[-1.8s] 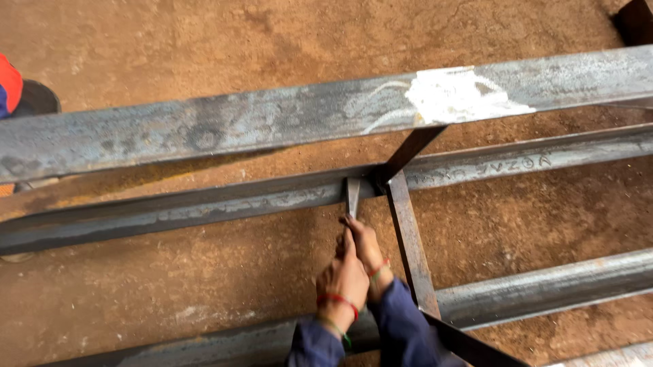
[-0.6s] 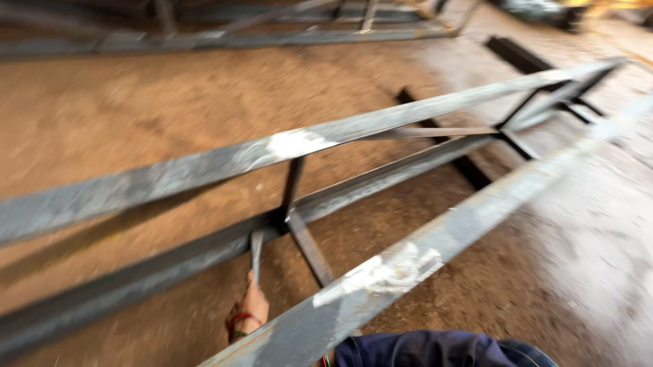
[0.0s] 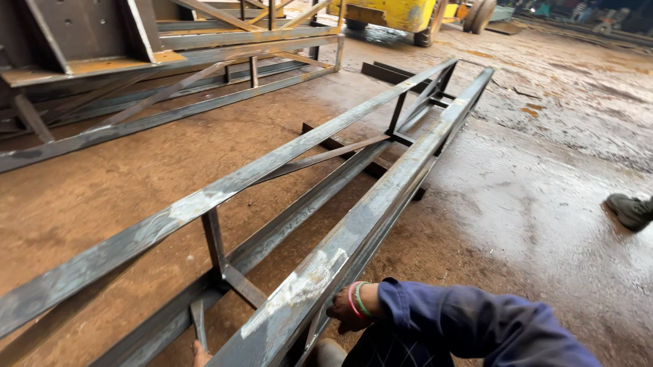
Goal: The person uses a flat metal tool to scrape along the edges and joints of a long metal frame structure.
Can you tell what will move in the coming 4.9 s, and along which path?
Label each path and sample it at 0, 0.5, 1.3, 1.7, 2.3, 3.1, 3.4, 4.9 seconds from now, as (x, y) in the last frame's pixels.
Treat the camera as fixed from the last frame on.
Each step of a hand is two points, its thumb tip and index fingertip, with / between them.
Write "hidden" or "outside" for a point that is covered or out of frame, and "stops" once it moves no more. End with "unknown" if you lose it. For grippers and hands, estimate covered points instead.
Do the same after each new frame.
flat steel chisel: (201, 334) (176, 355) (188, 341) (194, 332) (248, 316) (239, 303) (243, 302) (237, 282)
left hand: (209, 328)/(195, 315) (224, 321)/(211, 306) (198, 362)/(184, 350) (205, 348)/(212, 355) (264, 332)/(254, 332) (252, 306)/(237, 306) (254, 304)/(239, 304) (243, 277)/(251, 276)
right hand: (338, 334)/(337, 318) outside/(342, 355) (321, 324)/(308, 314) (273, 296)/(260, 279) (237, 330)/(241, 316) (238, 318)/(228, 303) (241, 322)/(234, 304) (230, 291)/(218, 281)

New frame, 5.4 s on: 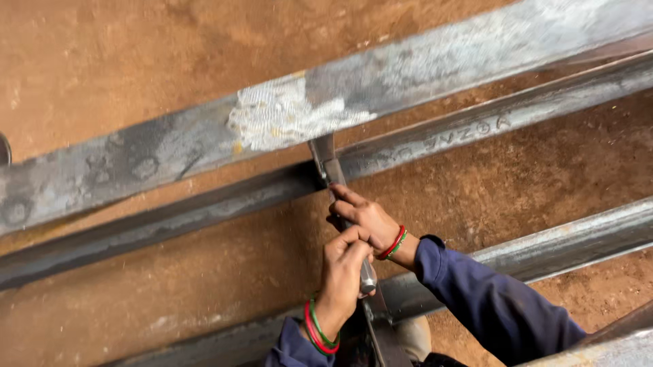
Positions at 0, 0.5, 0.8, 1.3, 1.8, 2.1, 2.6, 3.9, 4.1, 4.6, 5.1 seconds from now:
flat steel chisel: (352, 243) (357, 255) (343, 228) (337, 204) (335, 201) (334, 196) (327, 197) (324, 188) (330, 184) (344, 227) (362, 233)
left hand: (366, 243)/(377, 250) (371, 264)/(384, 269) (361, 261)/(363, 251) (340, 246)/(331, 236) (338, 233)/(326, 218) (338, 232)/(333, 218) (331, 239)/(318, 222) (322, 248)/(314, 219) (326, 239)/(317, 208) (345, 276)/(333, 245) (366, 253)/(362, 225)
right hand: (340, 228)/(333, 214) (339, 226)/(339, 215) (347, 229)/(330, 199) (337, 231)/(342, 200) (336, 222)/(342, 182) (336, 225)/(344, 187) (328, 227)/(332, 193) (320, 223)/(315, 196) (327, 207)/(325, 179) (338, 242)/(337, 230) (354, 227)/(353, 215)

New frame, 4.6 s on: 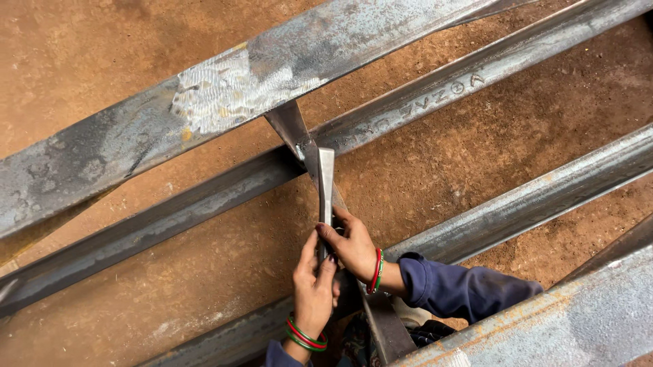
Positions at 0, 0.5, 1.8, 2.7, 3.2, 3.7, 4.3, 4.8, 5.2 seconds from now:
flat steel chisel: (325, 212) (344, 216) (337, 193) (342, 198) (340, 196) (335, 196) (345, 165) (338, 168) (339, 171)
left hand: (331, 260)/(317, 232) (347, 233)/(342, 208) (342, 211)/(332, 184) (347, 211)/(335, 184) (336, 213)/(342, 201) (342, 233)/(338, 215) (339, 205)/(332, 185) (334, 205)/(327, 187) (332, 212)/(326, 196)
right hand: (321, 228)/(321, 217) (335, 211)/(334, 200) (332, 186)/(327, 176) (334, 188)/(331, 175) (333, 191)/(335, 168) (328, 211)/(333, 175) (336, 188)/(341, 160) (331, 194)/(334, 165) (333, 201)/(333, 173)

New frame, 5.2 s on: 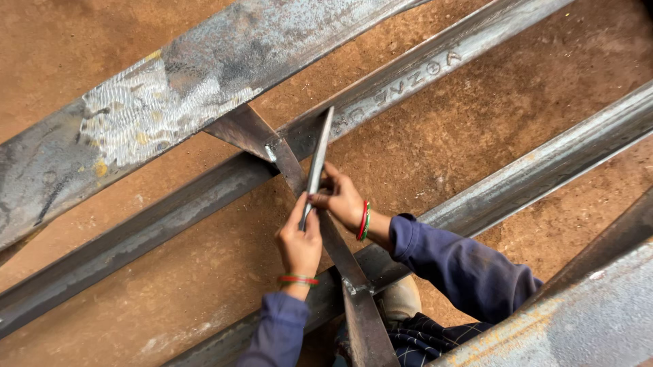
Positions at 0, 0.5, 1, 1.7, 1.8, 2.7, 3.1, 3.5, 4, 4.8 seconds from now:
flat steel chisel: (316, 168) (319, 163) (332, 155) (328, 188) (334, 177) (374, 147) (412, 118) (438, 112) (369, 163) (366, 164)
left hand: (311, 213)/(304, 196) (313, 210)/(303, 191) (327, 200)/(319, 181) (333, 214)/(313, 195) (331, 213)/(313, 192) (335, 221)/(312, 193) stops
right hand: (312, 199)/(310, 169) (312, 197)/(316, 161) (324, 184)/(330, 149) (322, 193)/(330, 165) (329, 187)/(337, 161) (368, 150)/(368, 133) (405, 119)/(405, 107) (439, 107)/(435, 96) (366, 167)/(366, 148) (363, 167)/(359, 155)

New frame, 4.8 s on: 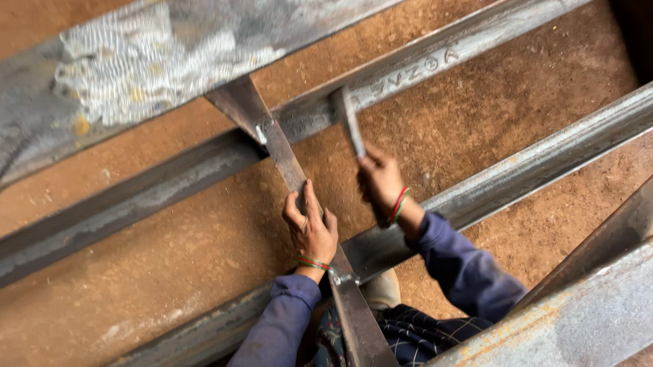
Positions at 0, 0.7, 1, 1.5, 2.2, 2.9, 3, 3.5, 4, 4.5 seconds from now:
flat steel chisel: (361, 156) (371, 152) (368, 152) (369, 151) (385, 142) (396, 136) (397, 133) (383, 165) (404, 151) (349, 172)
right hand: (359, 158)/(354, 147) (371, 146)/(362, 143) (366, 143)/(358, 143) (367, 142)/(357, 138) (378, 138)/(374, 123) (393, 125)/(384, 116) (393, 123)/(383, 117) (383, 163)/(377, 146) (401, 149)/(394, 141) (351, 171)/(347, 159)

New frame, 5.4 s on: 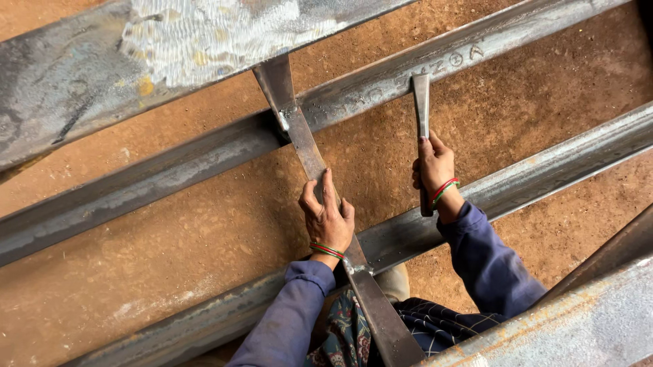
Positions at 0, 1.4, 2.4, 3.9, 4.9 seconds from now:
flat steel chisel: (423, 144) (418, 142) (342, 161) (420, 141) (347, 174)
right hand: (424, 139)/(424, 127) (415, 139)/(409, 134) (345, 161)/(344, 153) (419, 137)/(418, 129) (351, 173)/(349, 164)

